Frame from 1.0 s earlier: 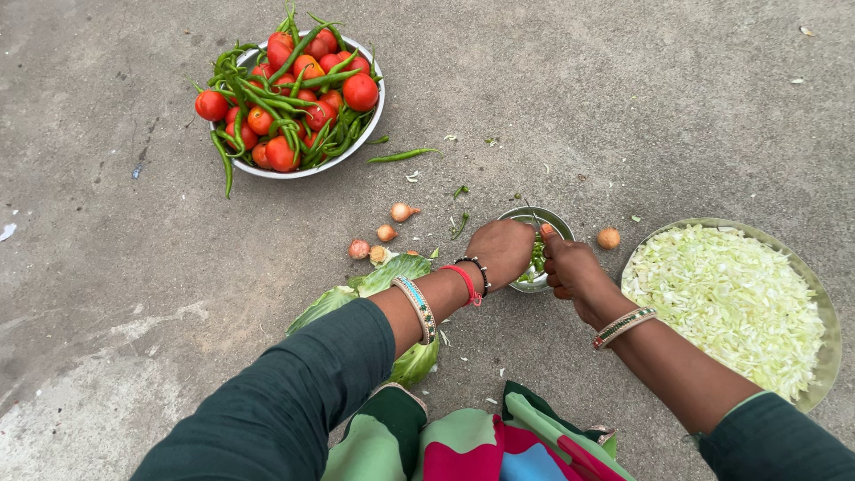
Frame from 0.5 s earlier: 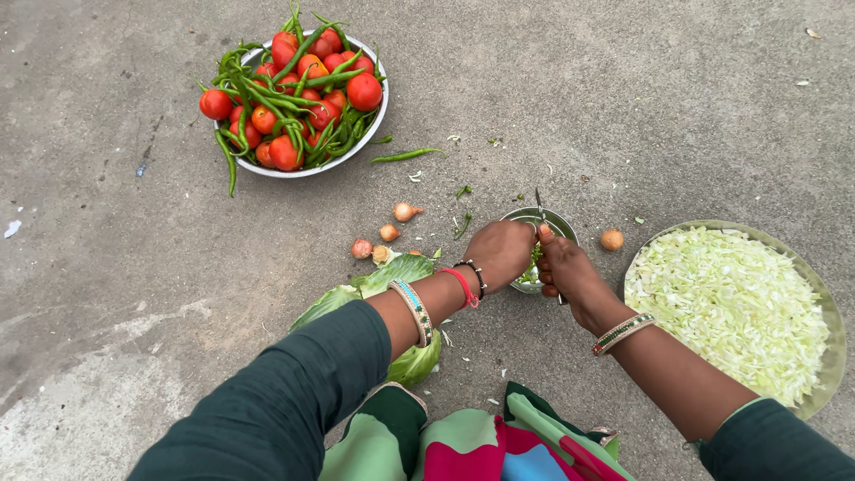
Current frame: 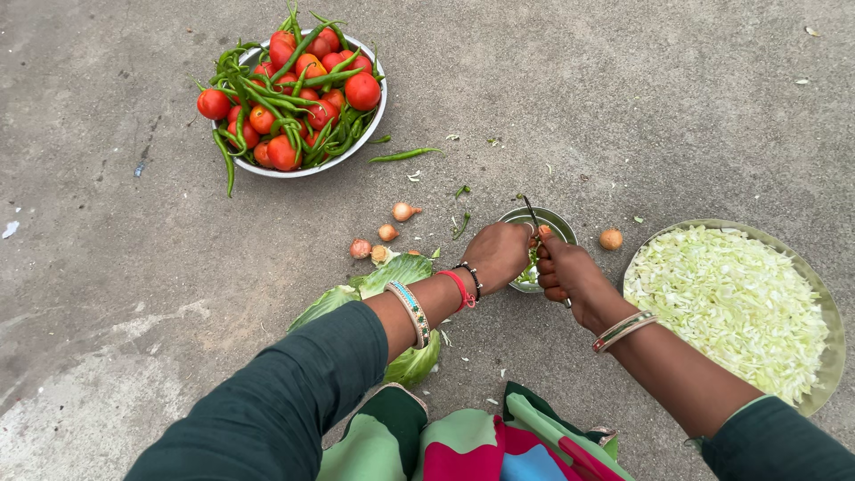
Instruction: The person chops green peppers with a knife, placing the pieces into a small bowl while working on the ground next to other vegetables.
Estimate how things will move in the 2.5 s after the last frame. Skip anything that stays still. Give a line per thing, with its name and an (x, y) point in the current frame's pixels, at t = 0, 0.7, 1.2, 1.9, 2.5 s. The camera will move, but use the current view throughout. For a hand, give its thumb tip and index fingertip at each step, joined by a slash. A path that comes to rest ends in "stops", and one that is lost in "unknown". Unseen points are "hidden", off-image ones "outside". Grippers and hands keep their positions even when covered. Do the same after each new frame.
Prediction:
small kitchen knife: (542, 238) (542, 245) (542, 234) (552, 220) (553, 218)
left hand: (520, 248)/(521, 246) (527, 234)/(522, 243) (529, 236)/(522, 245) (526, 236)/(530, 226) (523, 235)/(524, 227)
right hand: (547, 234)/(547, 257) (544, 231)/(536, 251) (544, 228)/(548, 255) (544, 226)/(541, 233) (543, 232)/(538, 233)

